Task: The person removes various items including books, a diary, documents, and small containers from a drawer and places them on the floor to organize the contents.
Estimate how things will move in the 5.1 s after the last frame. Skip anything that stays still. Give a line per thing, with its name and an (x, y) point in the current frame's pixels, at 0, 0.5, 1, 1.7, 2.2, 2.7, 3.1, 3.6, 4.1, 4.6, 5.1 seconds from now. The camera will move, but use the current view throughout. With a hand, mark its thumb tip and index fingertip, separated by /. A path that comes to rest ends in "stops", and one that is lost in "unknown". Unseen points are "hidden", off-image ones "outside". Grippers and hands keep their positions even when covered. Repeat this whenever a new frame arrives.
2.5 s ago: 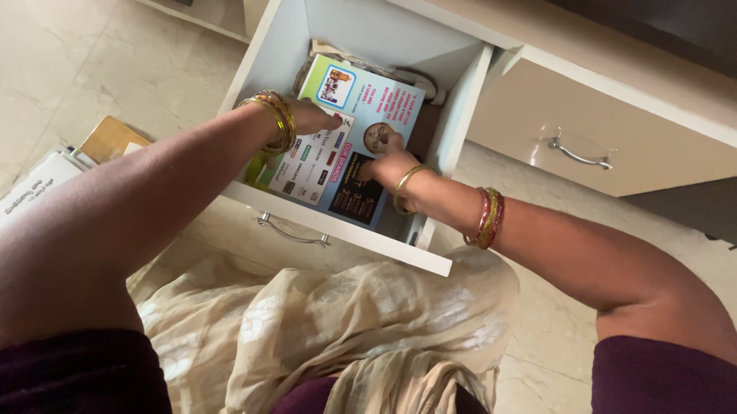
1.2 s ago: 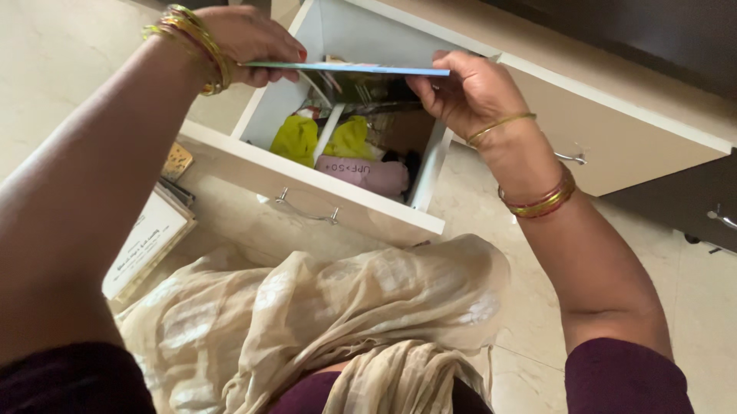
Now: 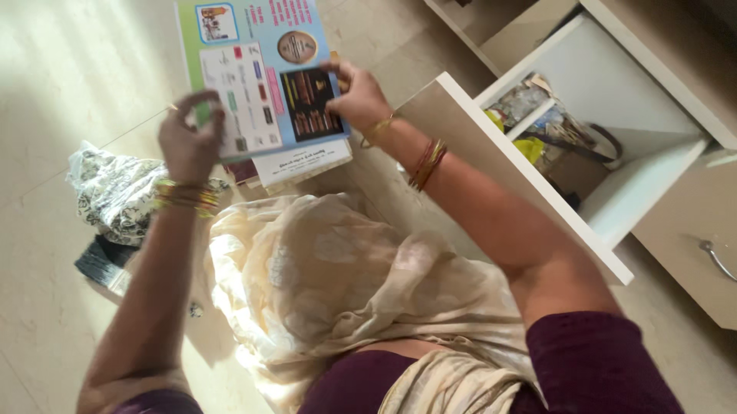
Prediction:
blue and green book: (263, 78) (285, 114) (279, 86) stops
pink folded umbrella: (522, 186) (522, 186) (522, 186) (522, 186) (500, 186) (500, 205) (507, 185) (586, 115) (362, 62) (347, 106) (356, 107)
left hand: (220, 111)/(215, 96) (302, 184)/(295, 168) (416, 140)/(420, 127) (525, 143)/(532, 140) (485, 182)/(475, 160) (474, 191)/(464, 177) (474, 189)/(477, 176) (526, 110)/(546, 78) unknown
right hand: (330, 109)/(324, 67) (342, 176)/(338, 164) (404, 194)/(408, 170) (564, 192)/(559, 169) (517, 215)/(520, 197) (516, 237)/(519, 223) (520, 201)/(520, 195) (616, 150)/(613, 127) (403, 105)/(405, 93) (358, 150)/(372, 137) (358, 150)/(368, 134)

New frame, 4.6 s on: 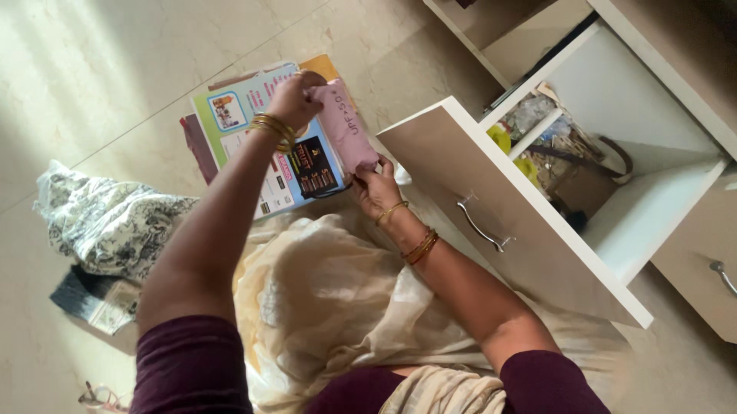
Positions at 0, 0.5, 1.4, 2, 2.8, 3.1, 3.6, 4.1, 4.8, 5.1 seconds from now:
pink folded umbrella: (346, 127) (353, 122) (338, 143) stops
yellow cloth: (515, 156) (515, 156) (515, 156) (515, 156) (515, 156) (477, 185) (475, 184) (489, 178) (529, 152) (375, 105)
white rod: (534, 135) (534, 135) (534, 135) (534, 135) (537, 141) (523, 142) (513, 155) (535, 147) (358, 136) (282, 132)
dark curved strap: (576, 159) (576, 159) (576, 159) (551, 152) (557, 170) stops
left hand: (320, 106)/(323, 84) (328, 133)/(339, 129) (520, 95)/(527, 82) (519, 150)/(492, 129) (476, 197)/(471, 183) (477, 190)/(467, 165) (486, 179)/(474, 162) (493, 155)/(494, 152) (477, 127)/(499, 111) (346, 140)/(358, 118)
right hand: (358, 170)/(372, 154) (357, 166)/(366, 147) (490, 277)/(465, 242) (566, 162)/(570, 156) (530, 233)/(499, 205) (504, 248)/(477, 219) (487, 227)/(486, 194) (498, 174)/(496, 171) (578, 129)/(572, 100) unknown

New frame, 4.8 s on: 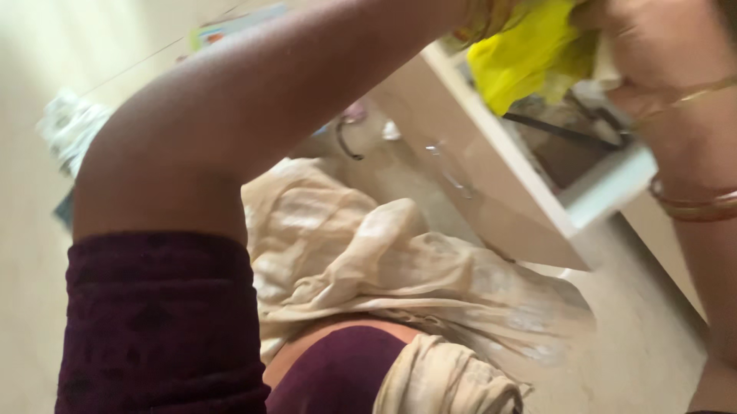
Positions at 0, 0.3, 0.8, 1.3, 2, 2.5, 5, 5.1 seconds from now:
yellow cloth: (524, 52) (360, 10) (177, 84) (183, 95) stops
white rod: (381, 59) (295, 47) (142, 24) (179, 69) (187, 123) stops
dark curved strap: (558, 130) (558, 130) (558, 130) (558, 130) (558, 130) (558, 130) (292, 42) (270, 11)
left hand: (482, 46)/(504, 31) (356, 53)/(370, 31) (188, 89)/(164, 61) (225, 109)/(212, 93) (218, 75)/(214, 55) (426, 14)/(445, 1) outside (258, 6)/(261, 4)

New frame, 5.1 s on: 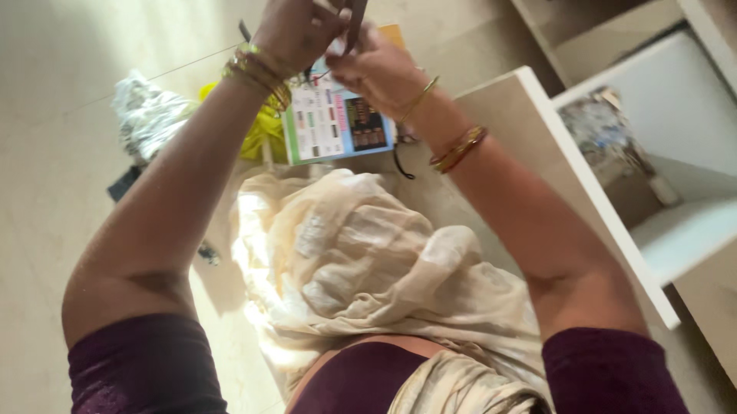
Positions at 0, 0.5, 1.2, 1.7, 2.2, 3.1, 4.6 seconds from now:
dark curved strap: (354, 29) (274, 70) hidden hidden hidden hidden hidden
flat brown cardboard box: (633, 198) (633, 198) (633, 198) (633, 198) (602, 205) (597, 213) (302, 91)
small white bottle: (662, 191) (662, 191) (662, 191) hidden hidden hidden (375, 47)
left hand: (342, 23)/(344, 20) (239, 98)/(240, 77) (394, 73)/(406, 62) (640, 152)/(646, 148) (584, 192)/(570, 187) (598, 200)/(585, 193) (298, 72)/(301, 60)
right hand: (330, 63)/(323, 28) (263, 132)/(265, 95) (373, 125)/(376, 99) (671, 161)/(670, 148) (648, 195)/(645, 202) (640, 203)/(630, 192) (375, 58)/(376, 33)

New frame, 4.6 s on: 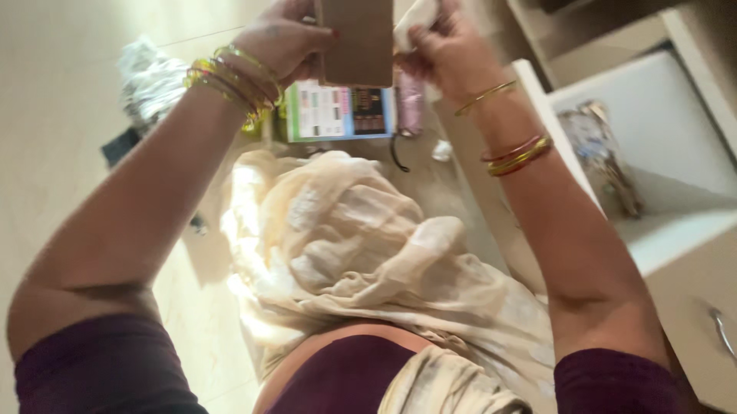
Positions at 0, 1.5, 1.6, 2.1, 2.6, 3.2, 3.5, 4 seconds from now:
flat brown cardboard box: (355, 40) (255, 101) (255, 95) (360, 86) hidden hidden hidden hidden
small white bottle: (415, 23) (281, 86) (281, 86) hidden hidden hidden hidden hidden
white plastic piece: (622, 210) (622, 210) (622, 210) (622, 210) (622, 210) (520, 222) (520, 220) (541, 188)
left hand: (337, 34)/(341, 24) (266, 115)/(237, 95) (272, 105)/(247, 84) (430, 38)/(436, 18) (603, 125)/(610, 124) (498, 169)/(517, 151) (499, 182)/(493, 191) (524, 133)/(526, 120)
right hand: (417, 31)/(420, 7) (310, 114)/(302, 99) (314, 109)/(305, 95) (467, 145)/(457, 118) (703, 190)/(689, 172) (543, 267)/(520, 254) (537, 263)/(510, 243) (599, 191)/(580, 175)

